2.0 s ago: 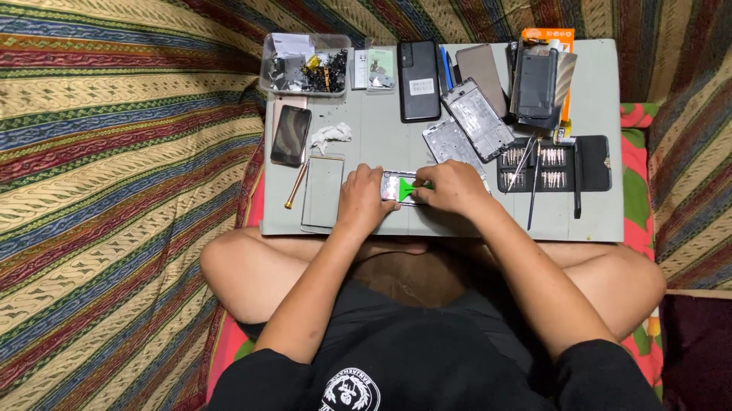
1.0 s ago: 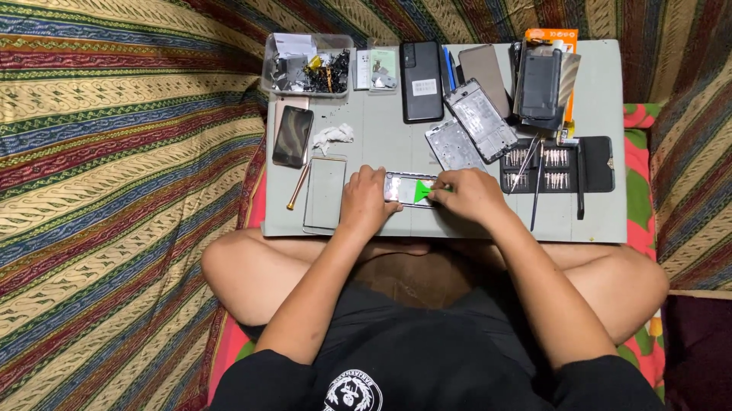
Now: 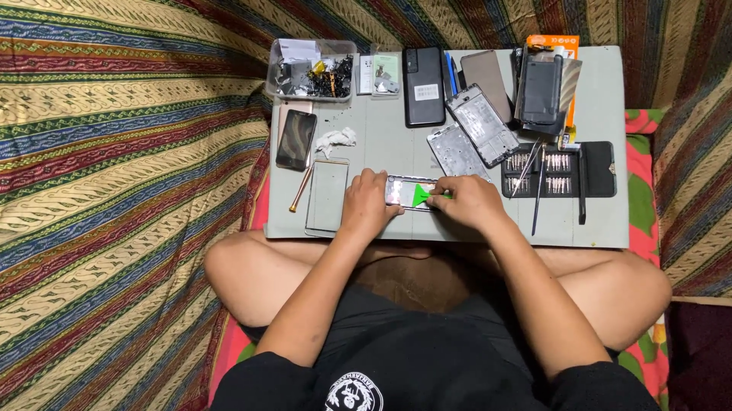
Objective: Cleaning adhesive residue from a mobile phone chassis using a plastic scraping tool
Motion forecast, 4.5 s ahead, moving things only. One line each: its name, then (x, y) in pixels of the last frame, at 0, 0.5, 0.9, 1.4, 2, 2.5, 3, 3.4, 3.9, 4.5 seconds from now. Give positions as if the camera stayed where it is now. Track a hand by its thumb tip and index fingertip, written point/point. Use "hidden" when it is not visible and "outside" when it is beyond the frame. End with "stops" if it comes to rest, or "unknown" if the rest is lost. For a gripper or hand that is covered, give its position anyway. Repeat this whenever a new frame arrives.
green plastic scraper: (421, 195) (408, 194) stops
left hand: (397, 214)/(383, 176) (397, 215)/(382, 175) (396, 215)/(382, 176) (396, 214)/(382, 176) (395, 211)/(382, 178) (393, 199)/(383, 185) (390, 197)/(383, 186) (390, 200)/(383, 185) (388, 197)/(382, 184) (387, 192)/(382, 182)
right hand: (437, 201)/(437, 198) (423, 198)/(423, 195) (423, 198)/(422, 195) (428, 198)/(420, 195) (419, 198)/(417, 190) stops

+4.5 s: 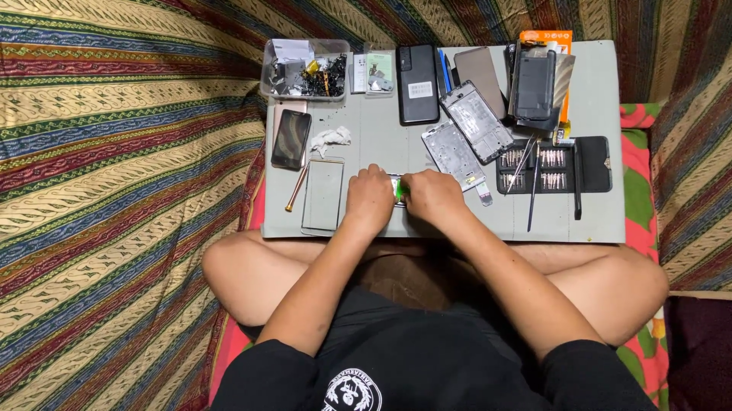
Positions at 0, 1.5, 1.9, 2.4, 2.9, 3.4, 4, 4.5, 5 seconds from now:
black phone chassis with silver plate: (399, 190) (400, 191) (400, 191) (401, 192) (406, 191) (406, 189) (401, 194) (403, 192) (388, 157)
green plastic scraper: (400, 190) (409, 192) (418, 193) (401, 193) (422, 194) (419, 194) (418, 185) (467, 180) (462, 181)
left hand: (384, 190)/(378, 180) (384, 198)/(375, 178) (385, 199)/(375, 178) (384, 198)/(376, 178) (388, 198)/(377, 174) (387, 204)/(378, 171) (393, 213)/(384, 180) (404, 214)/(383, 178) (339, 123)/(388, 112)
right hand: (411, 195)/(407, 186) (419, 201)/(416, 190) (428, 202)/(426, 192) (410, 200)/(407, 191) (432, 201)/(428, 193) (433, 205)/(425, 188) (421, 189)/(418, 173) (450, 173)/(457, 172) (447, 173)/(453, 171)

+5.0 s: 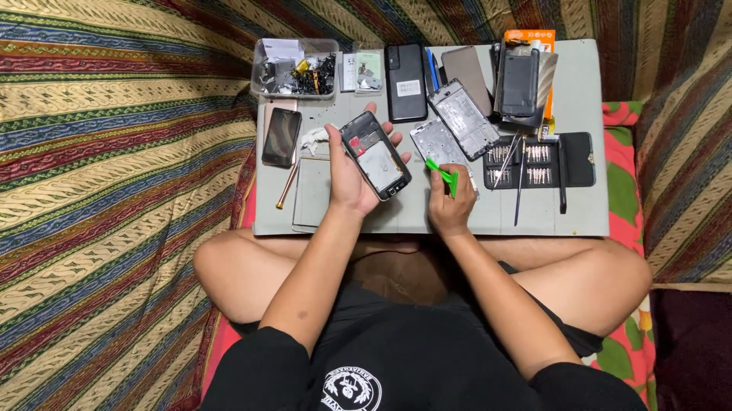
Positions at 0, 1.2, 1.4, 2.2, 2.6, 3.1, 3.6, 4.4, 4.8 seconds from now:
black phone chassis with silver plate: (375, 155) (388, 166) (391, 174) (400, 190) (400, 192) stops
left hand: (325, 122)/(375, 110) (346, 125)/(396, 114) (383, 153)/(393, 132) (391, 173)/(403, 148) (396, 174)/(410, 151) (395, 173)/(409, 154) (391, 176)/(397, 153) (401, 178)/(410, 148) (396, 187)/(403, 147)

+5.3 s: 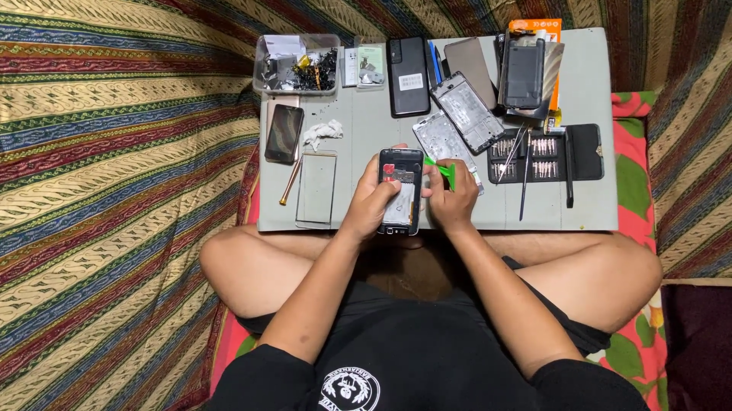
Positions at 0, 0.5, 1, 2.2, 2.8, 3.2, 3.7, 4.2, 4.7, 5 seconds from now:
left hand: (401, 183)/(404, 143) (407, 185)/(397, 159) (403, 181)/(392, 163) (399, 187)/(389, 168) (399, 186)/(392, 170) (397, 184)/(392, 171) (399, 186)/(393, 173) (399, 186)/(390, 174) (393, 195)/(380, 173) (393, 188)/(362, 151)

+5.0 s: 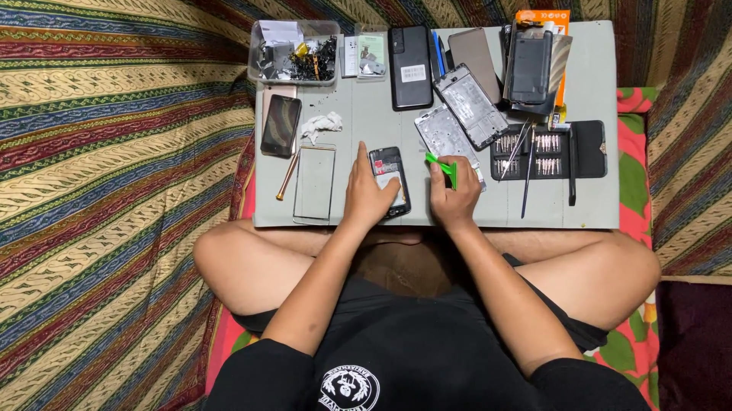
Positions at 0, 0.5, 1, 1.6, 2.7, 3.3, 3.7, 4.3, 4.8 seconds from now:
green plastic scraper: (450, 171) (451, 172) (451, 172) (443, 180) (419, 179) (421, 174) (421, 175) (418, 176) (415, 178)
left hand: (393, 182)/(362, 144) (397, 169)/(385, 156) (387, 169)/(381, 155) (385, 174)/(384, 160) (404, 185)/(397, 174) (404, 185)/(401, 174) (404, 186)/(404, 172) (406, 185)/(402, 168) (399, 181)/(395, 164)
right hand: (434, 162)/(439, 162) (435, 163)/(440, 162) (434, 164)/(440, 163) (430, 170)/(432, 165) (413, 186)/(418, 186) (414, 183)/(417, 182) (414, 183)/(420, 183) (409, 189)/(416, 181) (399, 186)/(412, 182)

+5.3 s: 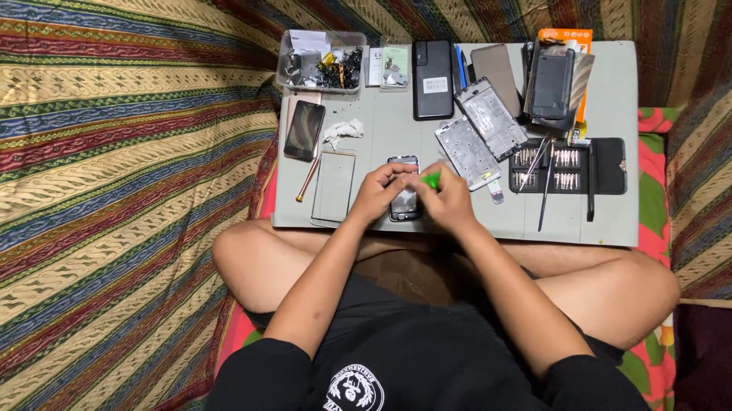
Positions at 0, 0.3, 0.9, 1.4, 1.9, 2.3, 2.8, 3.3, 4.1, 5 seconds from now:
left hand: (409, 177)/(415, 169) (401, 171)/(408, 168) (408, 177)/(411, 177) (410, 185)/(412, 183) (410, 189)/(412, 183) (412, 193)/(413, 185) (411, 190)/(412, 183) (407, 183)/(409, 186) (399, 183)/(401, 179) (405, 192)/(403, 174)
right hand: (413, 183)/(420, 182) (421, 169)/(419, 173) (417, 170)/(417, 177) (421, 175)/(424, 184) (418, 178)/(425, 188) (422, 183)/(433, 190) (417, 182)/(420, 187) (410, 184)/(414, 188) (428, 184)/(422, 164) (424, 182)/(421, 169)

